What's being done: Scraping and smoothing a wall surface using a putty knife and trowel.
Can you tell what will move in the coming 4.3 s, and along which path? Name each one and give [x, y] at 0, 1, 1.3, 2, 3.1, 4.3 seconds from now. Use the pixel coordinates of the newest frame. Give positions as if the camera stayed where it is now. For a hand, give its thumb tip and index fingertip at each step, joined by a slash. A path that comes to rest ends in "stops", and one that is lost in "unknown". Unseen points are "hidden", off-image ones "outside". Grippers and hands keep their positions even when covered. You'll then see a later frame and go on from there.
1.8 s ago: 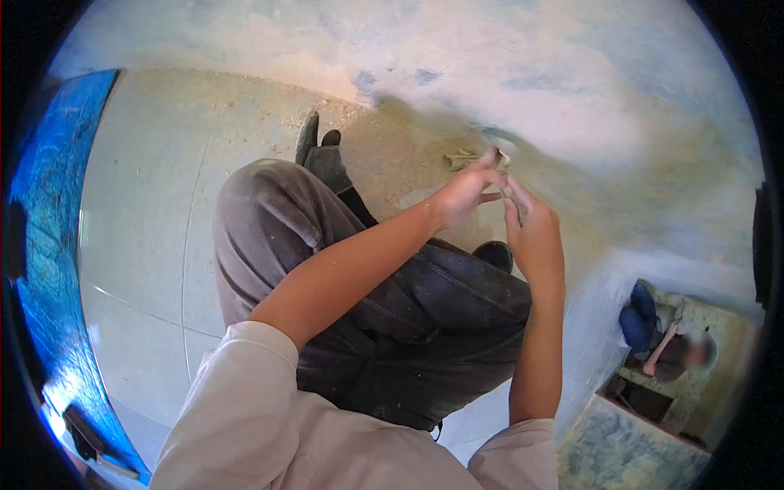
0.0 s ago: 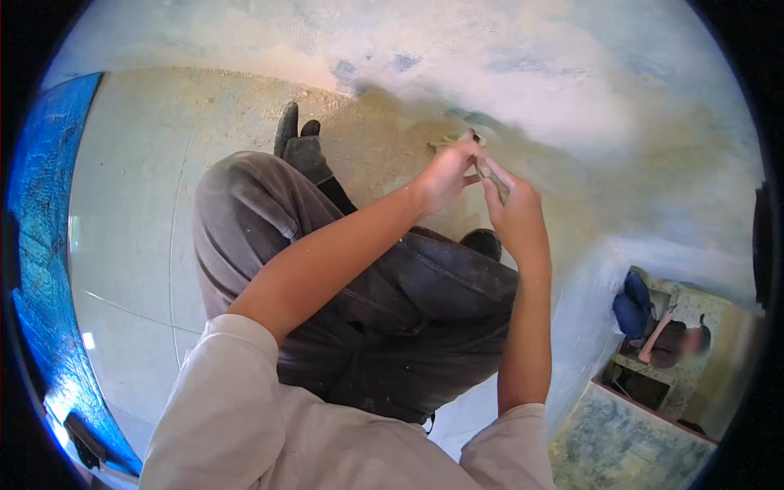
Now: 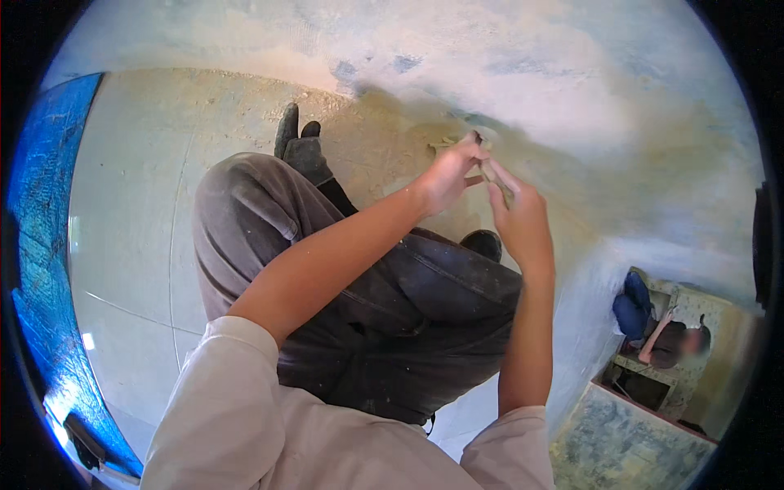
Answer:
plaster-caked trowel with wooden handle: [485, 165] [482, 159] [480, 157] [480, 153] [472, 150] [485, 149]
left hand: [488, 151]/[486, 133] [484, 147]/[473, 128] [478, 143]/[471, 124] [473, 139]/[467, 115] [471, 134]/[462, 114] [462, 129]/[459, 115]
right hand: [498, 188]/[499, 162] [489, 180]/[489, 154] [492, 183]/[492, 156] [487, 181]/[488, 158] [480, 176]/[481, 153] [481, 176]/[482, 155]

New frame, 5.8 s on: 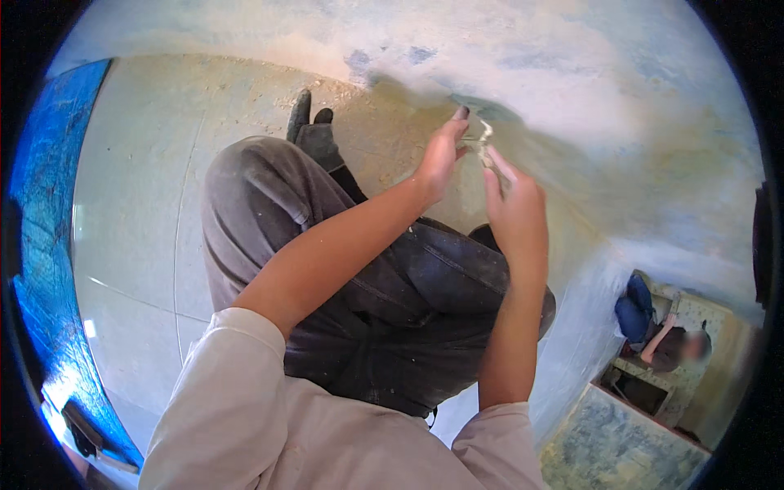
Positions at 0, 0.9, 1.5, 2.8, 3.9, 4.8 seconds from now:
right hand: [491, 170]/[492, 147] [484, 172]/[486, 148] [492, 151]/[493, 129] [481, 165]/[484, 140] [477, 163]/[481, 140] [469, 168]/[472, 149]

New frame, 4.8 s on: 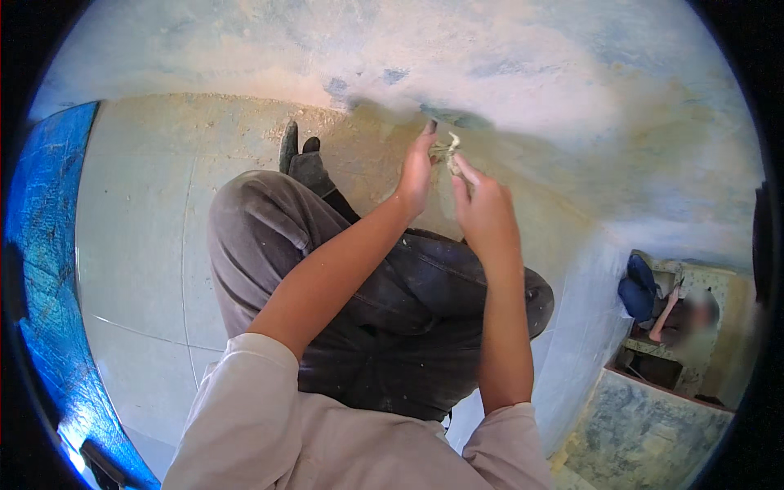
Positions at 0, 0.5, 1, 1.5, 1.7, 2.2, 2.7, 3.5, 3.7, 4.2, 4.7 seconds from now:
plaster-caked trowel with wooden handle: [452, 151] [444, 145] [453, 144] [453, 141] [448, 145] [454, 138] [442, 136] [488, 207] [514, 218] stops
left hand: [434, 134]/[432, 121] [435, 134]/[438, 122] [438, 131]/[434, 117] [430, 126]/[435, 115] [423, 128]/[430, 118] [421, 120]/[430, 111] [438, 126]/[457, 128] [407, 129]/[406, 122] [421, 137]/[408, 127] [417, 113]/[421, 114] [432, 129]/[425, 124]
right hand: [454, 179]/[455, 161] [453, 170]/[454, 151] [453, 173]/[454, 154] [455, 178]/[457, 155] [454, 183]/[454, 161] [457, 172]/[457, 149] [443, 173]/[448, 149] [493, 243]/[486, 224] [510, 239]/[501, 224] [509, 239]/[501, 221] [503, 237]/[496, 218]

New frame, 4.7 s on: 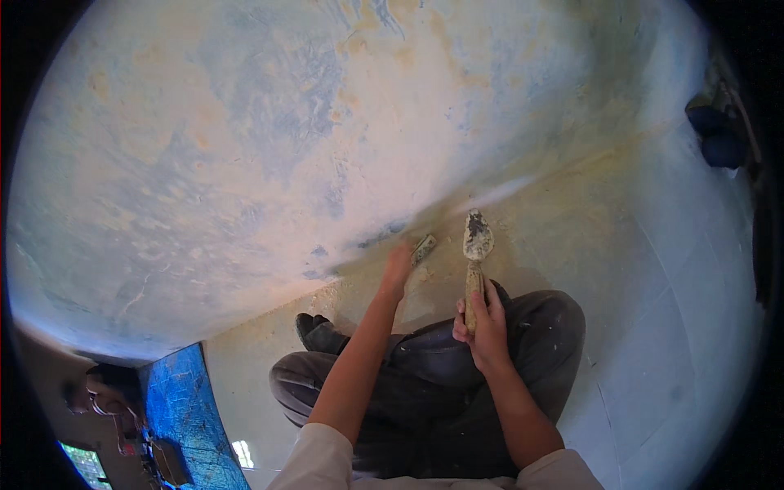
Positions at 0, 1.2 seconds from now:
plaster-caked trowel with wooden handle: [475, 265] [541, 226]
left hand: [398, 244]/[400, 239] [383, 233]/[388, 236]
right hand: [474, 292]/[471, 276] [555, 246]/[554, 225]

